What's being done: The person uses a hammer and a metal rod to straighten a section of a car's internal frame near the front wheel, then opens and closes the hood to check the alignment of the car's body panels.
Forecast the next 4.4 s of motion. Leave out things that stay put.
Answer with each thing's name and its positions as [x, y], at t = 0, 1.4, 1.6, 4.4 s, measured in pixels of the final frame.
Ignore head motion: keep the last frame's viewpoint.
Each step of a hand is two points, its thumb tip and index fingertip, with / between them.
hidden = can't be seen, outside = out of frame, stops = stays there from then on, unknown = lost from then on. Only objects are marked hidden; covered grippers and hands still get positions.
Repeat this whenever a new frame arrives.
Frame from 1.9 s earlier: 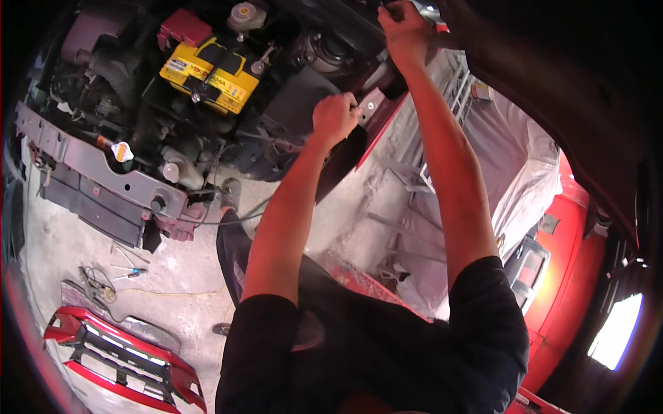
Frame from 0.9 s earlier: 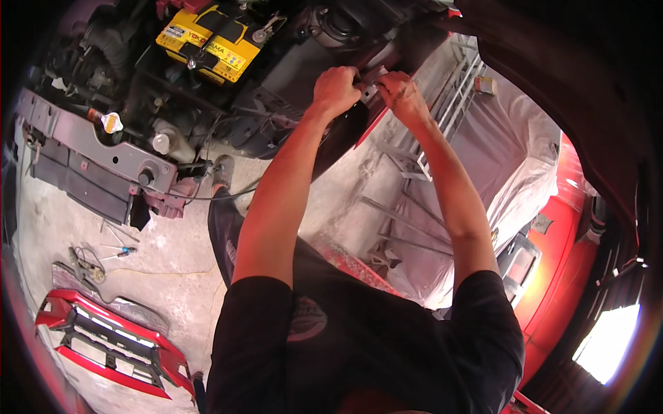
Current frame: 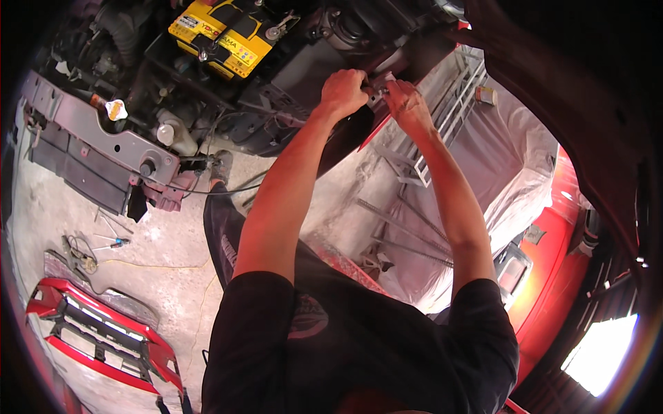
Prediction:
left hand: [369, 92]/[365, 84] [369, 93]/[364, 88] [357, 108]/[353, 106] unknown
right hand: [387, 93]/[390, 87] [368, 128]/[373, 131] [316, 203]/[321, 202] unknown

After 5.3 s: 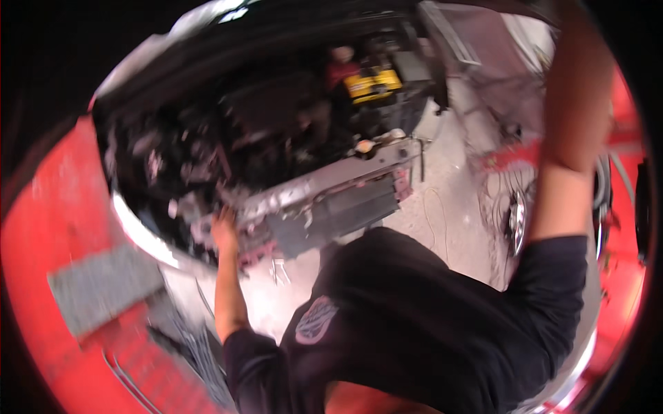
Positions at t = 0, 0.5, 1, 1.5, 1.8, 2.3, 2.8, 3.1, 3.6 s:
red car hood: hidden [424, 108] [353, 107] [354, 104] [365, 99] [376, 95] [368, 90] [410, 88] [388, 94]
left hand: [232, 220]/[230, 208] [258, 319]/[257, 277] [278, 237]/[281, 227] [274, 233]/[283, 236] [305, 218]/[314, 226] [307, 221]/[312, 233] [289, 240]/[311, 226] unknown

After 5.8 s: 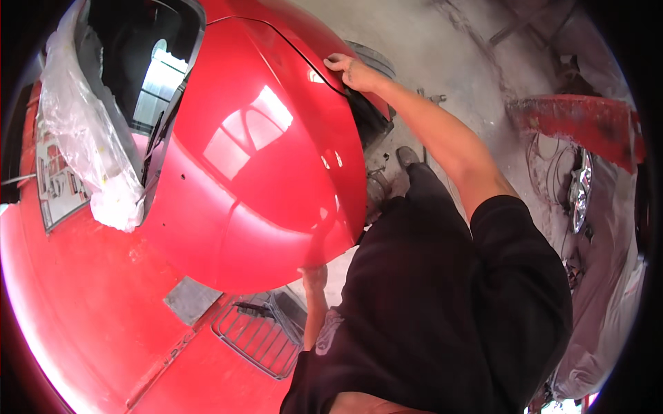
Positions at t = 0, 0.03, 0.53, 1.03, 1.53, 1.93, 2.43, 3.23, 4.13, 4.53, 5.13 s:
red car hood: [257, 166] [257, 166] [258, 168] [265, 165] [268, 166] [266, 167] [263, 167] [263, 163] [251, 151] stops
left hand: [308, 262]/[311, 253] [305, 263]/[312, 255] [299, 263]/[314, 254] [279, 275]/[295, 260] [279, 269]/[291, 253] [277, 270]/[290, 258] [278, 270]/[291, 257] [278, 268]/[291, 253] [399, 316]/[403, 313] [359, 295]/[362, 290] [279, 300]/[281, 298]
right hand: [344, 71]/[322, 60] [345, 71]/[322, 61] [351, 73]/[325, 63] [355, 70]/[328, 59] [358, 71]/[332, 56] [355, 72]/[329, 58] [356, 73]/[328, 62] [356, 73]/[331, 57] [306, 170]/[310, 150] [324, 153]/[331, 138] [241, 266]/[227, 263]

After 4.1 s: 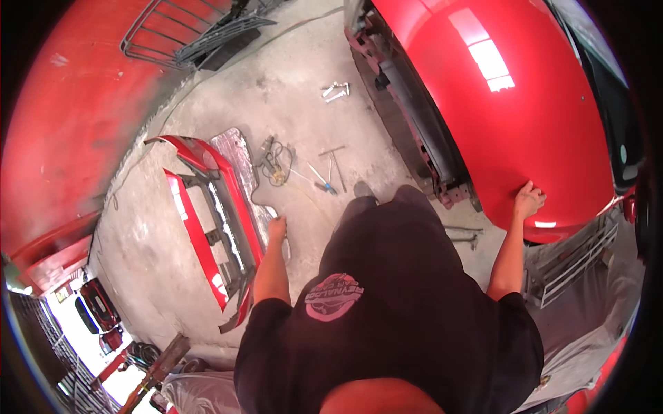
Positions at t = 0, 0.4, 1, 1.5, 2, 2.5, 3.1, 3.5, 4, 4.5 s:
left hand: [288, 215]/[287, 216] [325, 161]/[325, 162] [298, 36]/[297, 40] outside outside outside outside outside outside outside
right hand: [530, 181]/[538, 189] [527, 192]/[532, 201] [443, 34]/[453, 19] [381, 22]/[401, 10] [376, 22]/[400, 13] [373, 20]/[397, 12] [370, 12]/[392, 9] [366, 4]/[390, 4] [368, 3]/[390, 3] [372, 11]/[393, 9]

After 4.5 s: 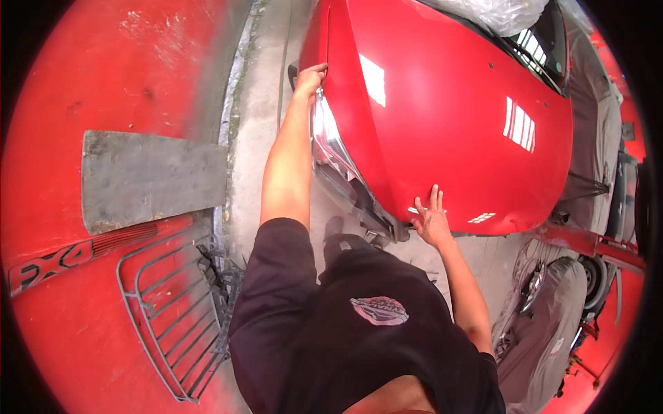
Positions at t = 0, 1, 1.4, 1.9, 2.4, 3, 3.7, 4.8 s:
left hand: [322, 76]/[327, 64] [303, 82]/[297, 77] [434, 152]/[426, 129] [495, 170]/[496, 150] [549, 175]/[551, 165] [556, 141]/[557, 138] [555, 145]/[556, 143] [555, 147]/[556, 146]
right hand: [416, 222]/[419, 198] [420, 252]/[426, 238] [414, 319]/[415, 318] [462, 288]/[461, 284] [513, 264]/[511, 262] [550, 196]/[549, 188] [553, 179]/[552, 171] [558, 165]/[554, 154]

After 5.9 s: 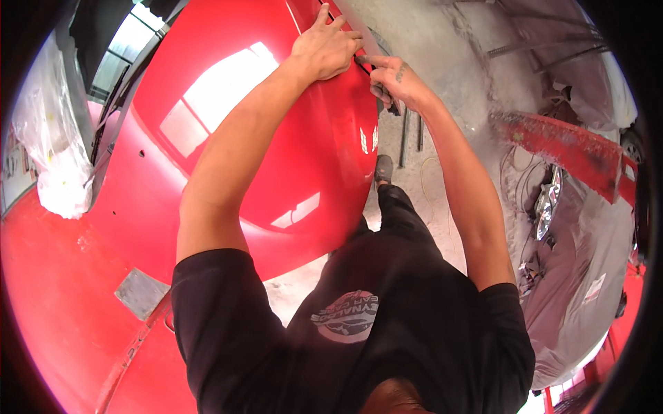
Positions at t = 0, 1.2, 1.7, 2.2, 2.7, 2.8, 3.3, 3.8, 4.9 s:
left hand: [356, 47]/[359, 39] [337, 49]/[356, 40] [333, 49]/[351, 39] [328, 51]/[346, 40] [334, 53]/[347, 44] [334, 54]/[346, 45] [337, 53]/[348, 43] [344, 50]/[356, 40] [362, 198]/[355, 178]
right hand: [377, 81]/[361, 62] [345, 127]/[356, 94] [370, 98]/[360, 75] [369, 108]/[361, 77] [362, 135]/[368, 100] [358, 141]/[365, 107] [359, 137]/[369, 105] [367, 132]/[372, 99] [394, 103]/[400, 85]

